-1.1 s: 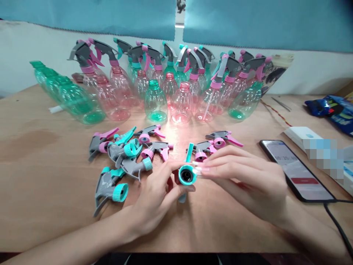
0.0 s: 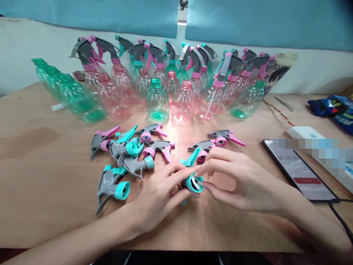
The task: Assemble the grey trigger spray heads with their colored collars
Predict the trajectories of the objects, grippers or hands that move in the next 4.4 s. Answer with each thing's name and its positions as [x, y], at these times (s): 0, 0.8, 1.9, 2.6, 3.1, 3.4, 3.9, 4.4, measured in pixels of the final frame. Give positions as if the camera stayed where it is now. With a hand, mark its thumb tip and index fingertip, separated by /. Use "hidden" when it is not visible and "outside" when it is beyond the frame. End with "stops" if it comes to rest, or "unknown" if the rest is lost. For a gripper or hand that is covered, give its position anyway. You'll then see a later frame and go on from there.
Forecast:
grey spray head with teal collar: [190, 179] [191, 177] [181, 163] [152, 141] [155, 138] [155, 138] [154, 142] [168, 138]
grey spray head with pink collar: [203, 149] [203, 149] [203, 149] [203, 149] [206, 150] [194, 158] [188, 161] [191, 166]
small white gasket: [195, 182] [194, 181] [185, 167] hidden hidden hidden hidden hidden
left hand: [188, 188]/[203, 173] [188, 187]/[208, 172] [184, 174]/[187, 159] [153, 153]/[154, 136] [198, 156]/[213, 160] [202, 168]/[204, 158] [160, 149]/[153, 129] [138, 168]/[137, 149]
right hand: [207, 182]/[200, 181] [200, 182]/[195, 184] [210, 161]/[209, 161] [243, 125]/[234, 130] [219, 131]/[214, 135] [216, 132]/[211, 141] [201, 151]/[198, 135] [184, 190]/[181, 150]

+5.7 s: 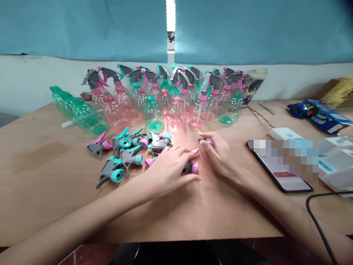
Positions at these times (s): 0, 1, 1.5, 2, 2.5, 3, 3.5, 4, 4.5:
grey spray head with pink collar: [189, 168] [175, 163] [178, 165] [183, 170] [177, 164] [179, 169] [179, 172] [180, 173] [183, 172]
small white gasket: hidden hidden [183, 165] [188, 163] [195, 162] [185, 166] [187, 170] stops
left hand: [200, 177]/[198, 158] [181, 166]/[183, 159] [184, 169]/[185, 161] [187, 176]/[190, 169] [186, 169]/[184, 161] [190, 178]/[187, 165] [190, 180]/[189, 165] [193, 181]/[191, 165] [193, 180]/[192, 166]
right hand: [203, 143]/[199, 136] [185, 175]/[181, 160] [185, 174]/[185, 165] [189, 174]/[189, 175] [200, 162]/[202, 165] [194, 169]/[191, 169] [195, 172]/[191, 171] stops

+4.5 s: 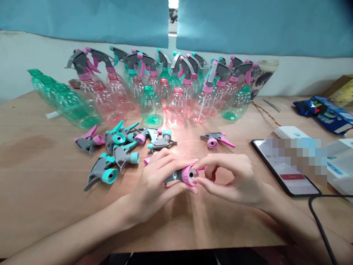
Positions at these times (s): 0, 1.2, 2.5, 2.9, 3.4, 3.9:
grey spray head with pink collar: [184, 175] [181, 174] [131, 137] [131, 189] [134, 181] [128, 176]
grey spray head with pink collar: [149, 160] [149, 160] [149, 160] [156, 166] [154, 159] [153, 150]
small white gasket: [192, 175] hidden [135, 136] hidden hidden hidden
left hand: [196, 185]/[195, 169] [194, 185]/[195, 164] [141, 145]/[139, 129] [132, 195]/[138, 180] [139, 190]/[146, 174] [166, 170]/[171, 166]
right hand: [199, 179]/[193, 173] [198, 175]/[191, 172] [197, 165]/[195, 159] [169, 205]/[162, 176] [170, 195]/[161, 170] [209, 149]/[207, 135]

